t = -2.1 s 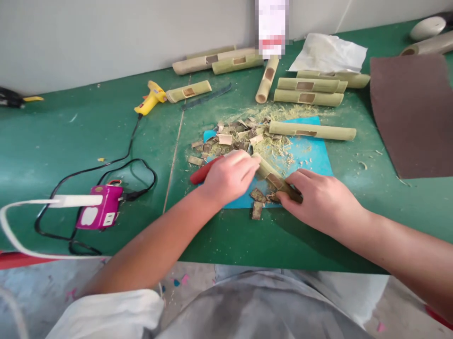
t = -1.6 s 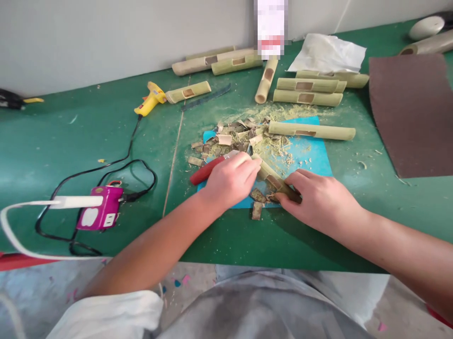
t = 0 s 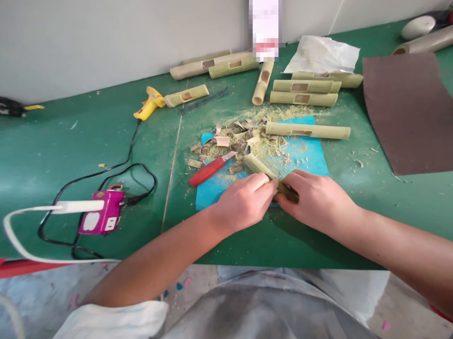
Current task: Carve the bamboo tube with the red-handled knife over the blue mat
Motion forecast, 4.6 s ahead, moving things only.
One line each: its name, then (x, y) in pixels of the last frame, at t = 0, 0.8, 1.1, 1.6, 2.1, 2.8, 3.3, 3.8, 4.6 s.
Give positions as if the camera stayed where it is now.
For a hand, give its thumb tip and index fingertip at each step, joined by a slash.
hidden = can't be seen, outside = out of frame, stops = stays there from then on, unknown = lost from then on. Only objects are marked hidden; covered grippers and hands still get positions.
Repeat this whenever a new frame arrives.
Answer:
green bamboo tube with a cut-out slot: (273, 178) (275, 179) (276, 178) (277, 178) (278, 181) (284, 173) (282, 171) (279, 171) (276, 171)
left hand: (270, 184)/(272, 181) (249, 162)/(252, 157) (256, 168)/(259, 163) (260, 171)/(264, 167) (252, 165)/(257, 160) (251, 170)/(258, 160) (254, 170)/(258, 158) (255, 168)/(258, 158) (257, 167)/(260, 159)
right hand: (281, 193)/(291, 196) (286, 189)/(289, 189) (283, 187)/(290, 189) (283, 189)/(290, 191) (283, 191)/(292, 193) (279, 182)/(288, 175) (279, 174)/(282, 170) (273, 175)/(279, 174) (274, 174)/(278, 175)

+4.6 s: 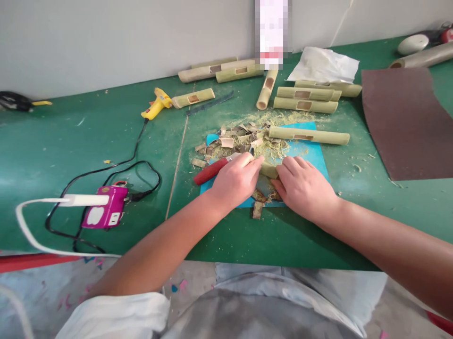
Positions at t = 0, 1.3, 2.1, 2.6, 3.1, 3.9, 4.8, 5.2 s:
green bamboo tube with a cut-out slot: (277, 173) (278, 172) (276, 173) (279, 173) (287, 173) stops
small piece of dark brown sandpaper: hidden hidden hidden (239, 168) (240, 172) (241, 185) (242, 185) (246, 183)
left hand: (259, 168)/(262, 160) (258, 167)/(261, 164) (258, 166)/(261, 164) (246, 158)/(255, 149) (254, 170)/(260, 169) (256, 184)/(262, 180) (255, 182)/(263, 181) (259, 182)/(266, 179)
right hand: (275, 176)/(279, 177) (274, 177)/(278, 179) (274, 178)/(278, 180) (276, 178)/(278, 175) (285, 179)/(277, 172) (280, 183)/(280, 174) stops

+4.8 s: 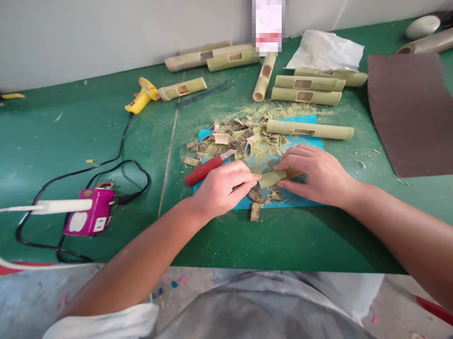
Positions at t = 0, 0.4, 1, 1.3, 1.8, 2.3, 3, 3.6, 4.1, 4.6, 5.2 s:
green bamboo tube with a cut-out slot: (290, 173) (290, 172) (289, 173) (289, 172) (289, 175) (294, 169) (279, 171) (275, 175) (273, 176) stops
left hand: (253, 183)/(261, 181) (257, 182)/(264, 179) (256, 183)/(265, 181) (257, 183)/(266, 181) (257, 184)/(265, 182) (259, 180)/(265, 176) (250, 159)/(255, 150) (261, 171)/(268, 166) (259, 170)/(265, 165) (257, 168)/(262, 164) (252, 163)/(257, 158)
right hand: (278, 181)/(277, 173) (279, 181)/(278, 172) (279, 181)/(279, 173) (280, 181)/(278, 174) (280, 182)/(278, 175) (304, 172)/(299, 162) (289, 184)/(297, 189) (281, 188)/(292, 188) (280, 188)/(287, 191) stops

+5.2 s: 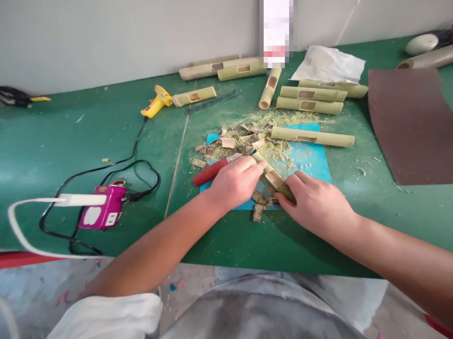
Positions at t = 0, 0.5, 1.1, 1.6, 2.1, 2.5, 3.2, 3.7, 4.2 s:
left hand: (257, 166)/(262, 162) (256, 165)/(261, 161) (255, 165)/(261, 159) (259, 170)/(268, 163) (264, 172)/(270, 164) (266, 177)/(271, 170) (257, 168)/(263, 162) (246, 158)/(252, 150) (254, 163)/(259, 155)
right hand: (282, 190)/(290, 193) (282, 190)/(291, 193) (283, 192)/(293, 194) (284, 189)/(294, 194) (286, 191)/(294, 192) (283, 191)/(295, 194) (284, 192)/(294, 194) (285, 194)/(295, 196) (291, 185)/(293, 179)

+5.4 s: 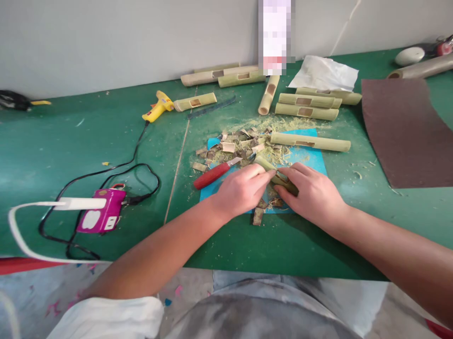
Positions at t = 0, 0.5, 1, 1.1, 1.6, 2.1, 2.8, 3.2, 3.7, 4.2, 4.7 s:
left hand: (267, 177)/(274, 170) (264, 175)/(270, 169) (265, 177)/(272, 170) (264, 175)/(270, 168) (259, 169)/(265, 164) (259, 170)/(264, 164) (261, 173)/(269, 167) (258, 171)/(264, 164) (261, 174)/(267, 166) (261, 174)/(267, 166) (265, 180)/(272, 171)

